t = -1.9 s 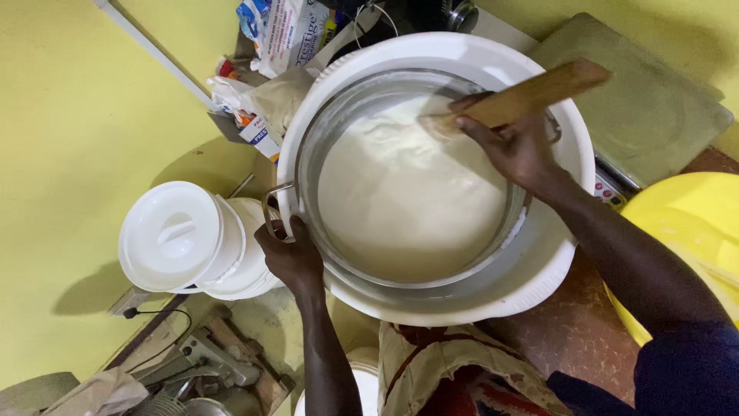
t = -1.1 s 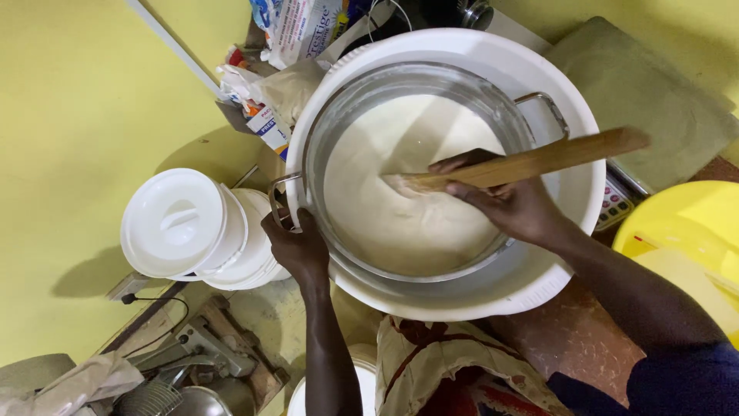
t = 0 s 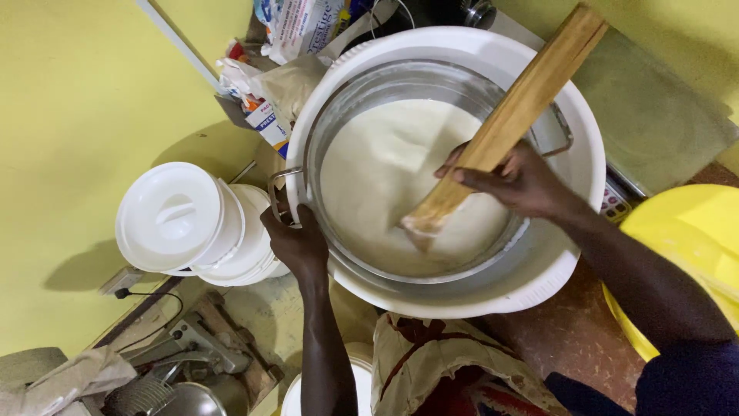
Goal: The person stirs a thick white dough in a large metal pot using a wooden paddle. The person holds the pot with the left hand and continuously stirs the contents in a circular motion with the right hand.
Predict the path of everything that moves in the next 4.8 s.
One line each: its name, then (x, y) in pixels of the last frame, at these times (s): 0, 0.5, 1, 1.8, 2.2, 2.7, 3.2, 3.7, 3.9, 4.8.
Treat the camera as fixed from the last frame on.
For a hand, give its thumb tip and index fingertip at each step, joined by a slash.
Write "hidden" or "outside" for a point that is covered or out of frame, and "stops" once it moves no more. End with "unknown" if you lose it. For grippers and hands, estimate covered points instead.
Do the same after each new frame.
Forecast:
long wooden stirring paddle: (503, 127) (480, 120) (551, 99) (474, 101) (530, 83) (461, 115) (485, 89) (535, 83) (518, 100) (493, 91)
right hand: (454, 180)/(449, 164) (423, 135)/(422, 122) (517, 137)/(509, 127) (419, 124)/(419, 111) (504, 102)/(500, 99) (420, 151)/(418, 138) (421, 110)/(424, 92) (509, 111)/(504, 101) (488, 135)/(479, 130) (434, 109)/(447, 108)

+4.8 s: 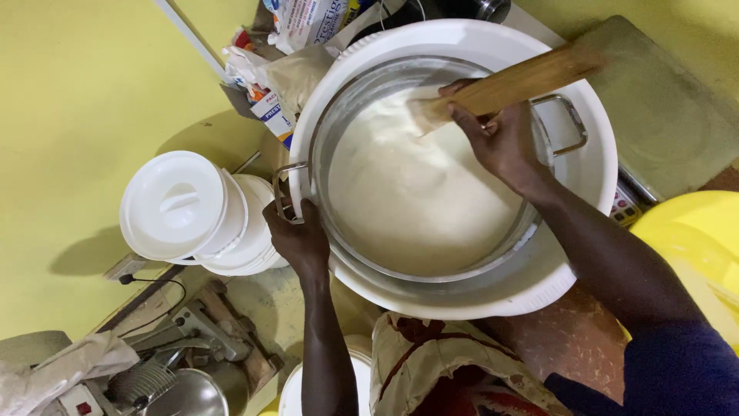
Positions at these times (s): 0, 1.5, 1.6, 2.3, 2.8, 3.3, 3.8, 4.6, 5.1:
long wooden stirring paddle: (506, 88) (487, 58) (499, 58) (447, 96) (451, 94) (475, 53) (428, 105) (477, 53) (447, 93)
right hand: (444, 105)/(456, 105) (427, 89)/(427, 81) (440, 90)/(436, 80) (423, 130)/(423, 129) (395, 143)/(391, 127) (448, 78)/(454, 86) (408, 146)/(408, 143) (454, 84)/(458, 79) (426, 122)/(420, 115)

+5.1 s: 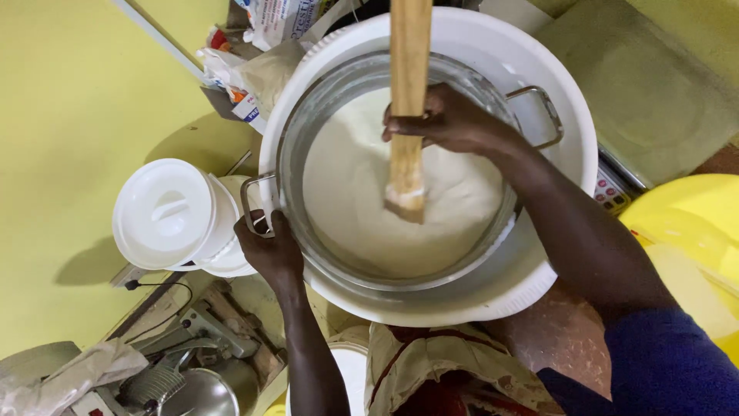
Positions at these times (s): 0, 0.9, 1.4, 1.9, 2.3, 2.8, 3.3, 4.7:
long wooden stirring paddle: (408, 92) (457, 41) (400, 99) (423, 61) (448, 50) (399, 107) (413, 69) (349, 138)
left hand: (274, 215)/(259, 215) (272, 213)/(259, 215) (273, 216)/(262, 219) (272, 219)/(262, 218) (273, 218)/(262, 219) (271, 218)/(258, 217) (272, 219)/(259, 218) (386, 223)/(329, 190)
right hand: (387, 125)/(382, 117) (432, 45)/(443, 51) (381, 127)/(382, 130) (378, 95)/(370, 90) (429, 63)/(445, 68) (384, 131)/(386, 132) (372, 98)/(366, 98) (341, 200)/(352, 209)

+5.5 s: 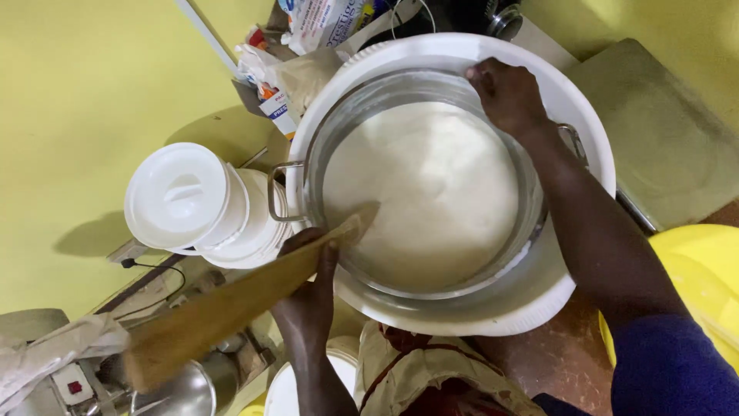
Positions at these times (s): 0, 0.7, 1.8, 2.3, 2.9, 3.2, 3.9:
long wooden stirring paddle: (256, 291) (333, 252) (328, 201) (334, 233) (272, 181) (317, 142) (330, 137)
left hand: (329, 244)/(320, 234) (395, 216)/(401, 210) (385, 177)/(382, 163) (402, 230)/(406, 223) (327, 160)/(324, 149) (382, 132)/(372, 121) (384, 150)/(362, 159)
right hand: (468, 69)/(476, 74) (476, 82)/(473, 82) (477, 81)/(474, 80) (480, 84)/(475, 82) stops

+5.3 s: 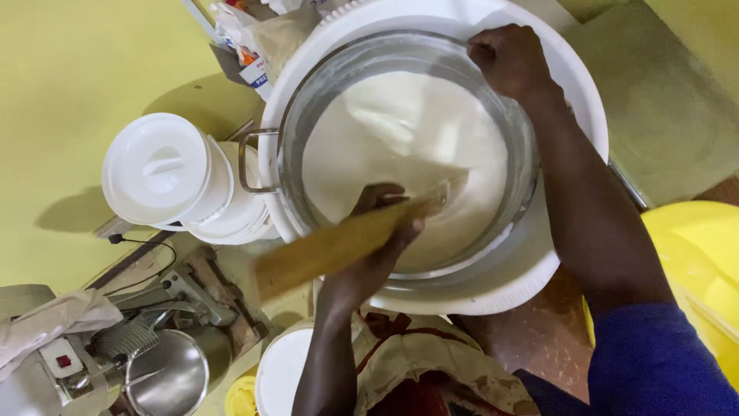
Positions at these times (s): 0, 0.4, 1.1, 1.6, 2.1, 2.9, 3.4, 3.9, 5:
long wooden stirring paddle: (352, 238) (252, 292) (362, 234) (276, 281) (305, 246) (300, 275) (260, 271) (373, 248) (256, 266)
left hand: (418, 220)/(404, 194) (323, 238)/(317, 228) (414, 205)/(409, 202) (343, 251)/(339, 236) (347, 212)/(336, 195) (358, 255)/(360, 239) (300, 231)/(296, 213) (409, 223)/(400, 198) (298, 220)/(292, 207)
right hand: (473, 52)/(474, 59) (472, 50)/(472, 51) (467, 49)/(467, 49) (473, 48)/(466, 45) stops

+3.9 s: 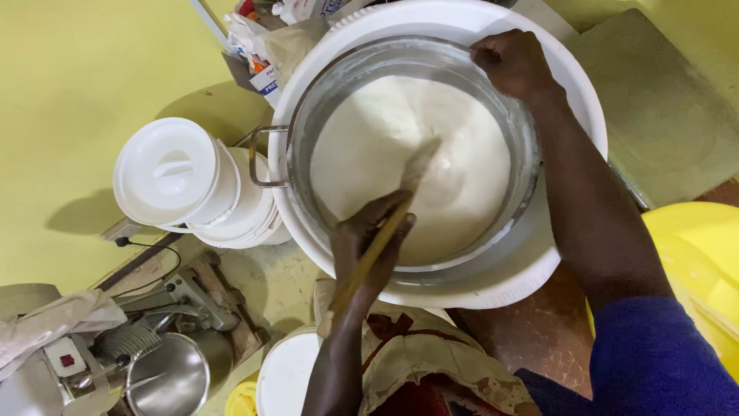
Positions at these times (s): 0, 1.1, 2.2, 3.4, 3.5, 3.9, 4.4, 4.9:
long wooden stirring paddle: (379, 240) (266, 254) (296, 242) (362, 227) (340, 232) (250, 275) (350, 227) (325, 244)
left hand: (413, 216)/(405, 192) (307, 211)/(301, 198) (354, 230)/(357, 217) (411, 215)/(417, 206) (392, 222)/(397, 211) (312, 238)/(321, 227) (396, 195)/(392, 180) (386, 232)/(389, 221)

